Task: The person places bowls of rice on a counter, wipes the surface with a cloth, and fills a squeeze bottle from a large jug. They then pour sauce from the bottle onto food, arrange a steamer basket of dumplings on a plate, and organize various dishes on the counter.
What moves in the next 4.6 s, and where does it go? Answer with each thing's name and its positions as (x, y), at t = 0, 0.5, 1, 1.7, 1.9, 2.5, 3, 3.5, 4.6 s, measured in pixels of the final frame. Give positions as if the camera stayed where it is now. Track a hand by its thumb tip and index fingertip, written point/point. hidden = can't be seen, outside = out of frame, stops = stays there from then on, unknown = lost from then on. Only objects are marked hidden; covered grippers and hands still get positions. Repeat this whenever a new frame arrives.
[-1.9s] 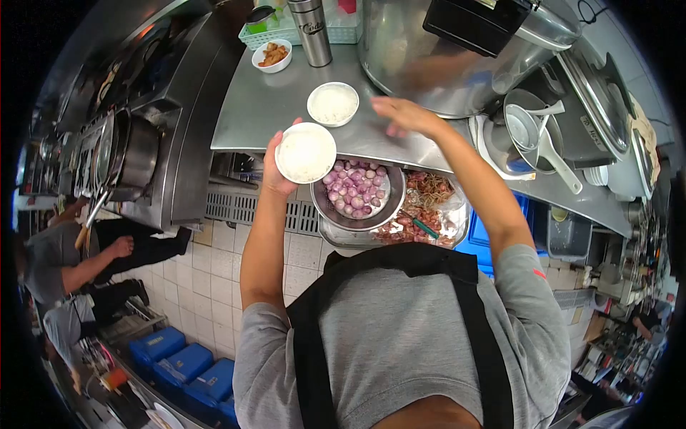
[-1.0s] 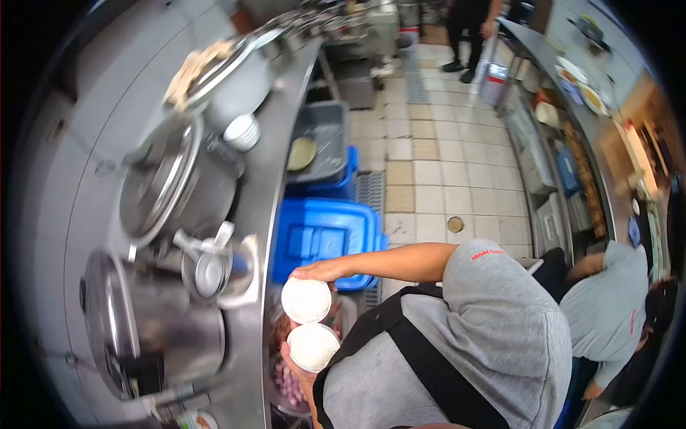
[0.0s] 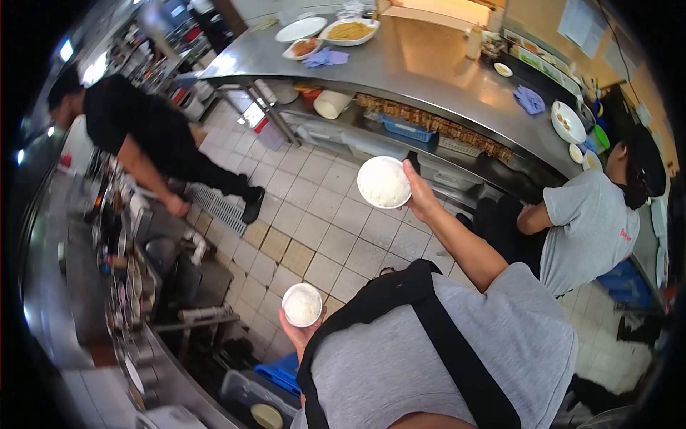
white bowl of rice: (302, 305) (362, 110) (384, 55) (389, 47) (389, 47) (389, 47) (389, 47) (389, 47) (413, 42)
white bowl of rice: (385, 182) (444, 83) (431, 50) stops
blue-purple cloth: (530, 101) (530, 101) (530, 101) (412, 76) (419, 103) (440, 40) (458, 116) (494, 98) (499, 107)
blue and lilac cloth: (326, 58) (326, 58) (326, 58) (333, 58) (334, 56) (358, 62) (385, 81) (470, 51) (462, 50)
translucent squeeze bottle: (474, 43) (474, 43) (474, 43) (474, 43) (474, 43) (474, 43) (474, 43) (474, 43) (458, 56)
left hand: (278, 309)/(294, 294) (341, 101)/(358, 103) (372, 47)/(378, 54) (340, 56)/(335, 50) (343, 57)/(340, 50) (369, 66)/(364, 55) (377, 88)/(387, 81) (464, 60)/(469, 52) (400, 29)/(406, 35)
right hand: (407, 161)/(387, 172) (462, 77)/(452, 84) (485, 66)/(485, 69) (410, 77)/(411, 70) (421, 96)/(414, 97) (443, 35)/(442, 32) (463, 97)/(458, 89) (493, 71)/(491, 60) (455, 42)/(460, 37)

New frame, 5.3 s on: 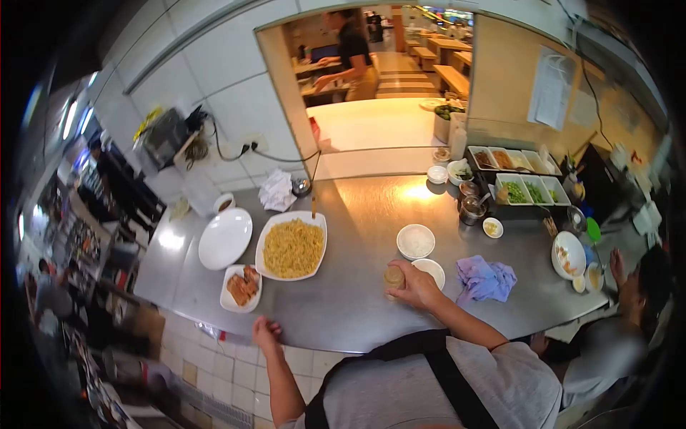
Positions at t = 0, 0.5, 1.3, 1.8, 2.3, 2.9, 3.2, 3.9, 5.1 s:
translucent squeeze bottle: (394, 281) (391, 285) (440, 285) (447, 289) (438, 284) (367, 296) (372, 310) (360, 328) outside
squeeze bottle nozzle cap: (393, 273) (392, 275) (456, 260) (462, 268) (453, 259) (377, 279) (381, 281) (375, 308) hidden
square white plate of fried meat: (241, 289) (242, 288) (339, 301) (361, 281) stops
large white plate of fried noodles: (292, 247) (292, 247) (292, 247) (292, 246) (264, 261) (247, 247) stops
left hand: (262, 317)/(262, 316) (225, 304)/(226, 300) (319, 323)/(315, 307) (293, 270)/(296, 265) (265, 286)/(270, 284) (362, 318)/(342, 281) (371, 326)/(364, 298) (366, 351)/(350, 325) outside
right hand: (388, 293)/(393, 265) (394, 306)/(406, 260) (441, 292)/(447, 259) (451, 294)/(460, 261) (436, 290)/(442, 258) (365, 302)/(372, 271) (367, 291)/(376, 289) (377, 316)/(365, 305) (439, 244)/(435, 227)

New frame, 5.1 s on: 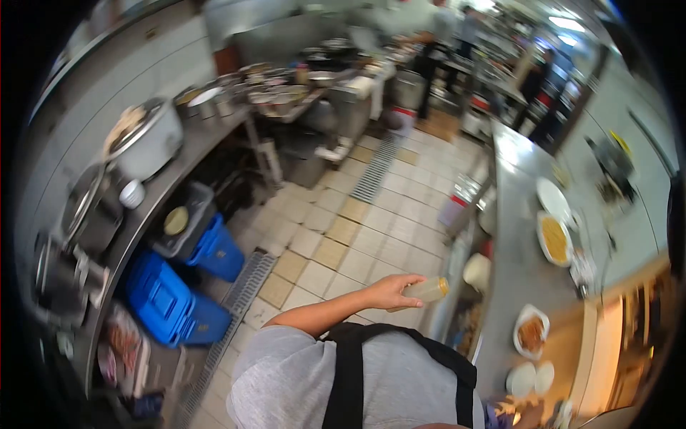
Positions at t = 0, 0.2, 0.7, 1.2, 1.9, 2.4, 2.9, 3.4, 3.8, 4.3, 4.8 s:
translucent squeeze bottle: (427, 291) (342, 273) (209, 293) (193, 261) (118, 221) (123, 220) (124, 220) (125, 220) (126, 220) (120, 214) (120, 214)
large clear jug of amber liquid: hidden hidden hidden hidden hidden (105, 37) hidden hidden hidden (127, 166) (133, 182)
yellow jug cap: hidden hidden hidden hidden hidden (100, 30) hidden hidden hidden (110, 170) (111, 192)
left hand: (421, 305)/(427, 281) (343, 291)/(342, 264) (218, 304)/(204, 289) (204, 270)/(189, 263) (125, 221)/(115, 223) (131, 221)/(126, 223) unknown
right hand: (529, 401)/(541, 398) (546, 326)/(554, 326) (273, 240)/(272, 235) (273, 252)/(268, 248) (138, 126)/(133, 124) (70, 79)/(70, 71) unknown

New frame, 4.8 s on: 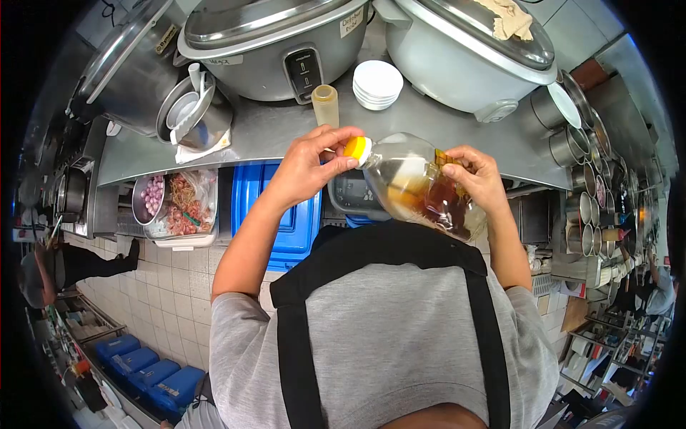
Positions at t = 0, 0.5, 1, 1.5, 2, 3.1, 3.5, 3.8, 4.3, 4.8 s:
large clear jug of amber liquid: (423, 188) (405, 184) (387, 182) (381, 162) (385, 114) (389, 93) (391, 89) (390, 85) (378, 80) (374, 78)
yellow jug cap: (355, 149) (345, 150) (324, 146) (285, 125) (259, 130) stops
left hand: (356, 165)/(363, 136) (329, 145)/(324, 154) (328, 152)/(333, 139) (294, 128)/(284, 118) (92, 260)/(113, 164) (128, 395)/(125, 407) unknown
right hand: (444, 167)/(444, 160) (427, 176)/(431, 163) (409, 164)/(414, 152) (404, 141)/(412, 128) (411, 80)/(420, 78) (391, 70)/(402, 67) (384, 64)/(396, 61) (380, 63)/(394, 60) (377, 61)/(392, 55) (376, 57)/(393, 51)

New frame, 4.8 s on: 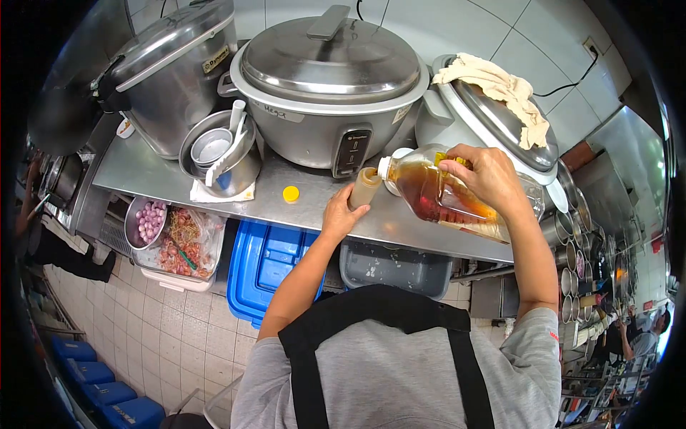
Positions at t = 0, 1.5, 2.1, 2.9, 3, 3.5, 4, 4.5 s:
translucent squeeze bottle: (364, 188) (364, 189) (364, 189) (387, 179) stops
large clear jug of amber liquid: (452, 193) (451, 194) (444, 206) (424, 242) (426, 242) (430, 249) (444, 242) (458, 235)
yellow jug cap: (290, 194) (290, 194) (290, 194) (375, 190) (381, 193) (393, 202) (397, 198) (417, 197)
left hand: (368, 208)/(354, 184) (368, 210)/(354, 185) (366, 212)/(352, 185) (375, 183)/(377, 178) (383, 183)/(383, 180) (392, 214)/(399, 195) (401, 202)/(388, 196) (416, 208)/(413, 188)
right hand: (444, 166)/(453, 160) (440, 168)/(449, 162) (445, 179)/(452, 175) (450, 233)/(454, 235) (449, 237)/(454, 238) (449, 245)/(454, 243) (455, 246)/(463, 241) (466, 250)/(477, 241)

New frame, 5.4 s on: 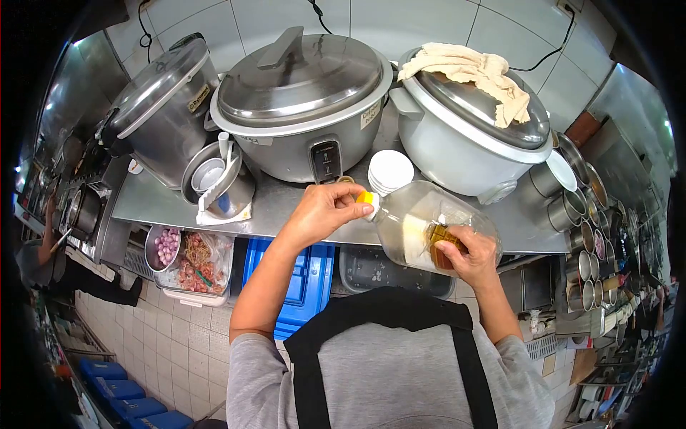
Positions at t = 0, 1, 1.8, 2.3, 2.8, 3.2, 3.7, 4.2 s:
translucent squeeze bottle: (345, 183) (345, 183) hidden hidden (343, 200) (354, 219) (474, 405) outside
large clear jug of amber liquid: (432, 228) (440, 252) hidden hidden hidden hidden hidden hidden
yellow jug cap: (366, 202) (376, 224) hidden hidden hidden hidden hidden hidden
left hand: (367, 209)/(366, 195) (374, 241)/(381, 208) unknown
right hand: (439, 242)/(450, 232) (458, 235)/(461, 242) unknown

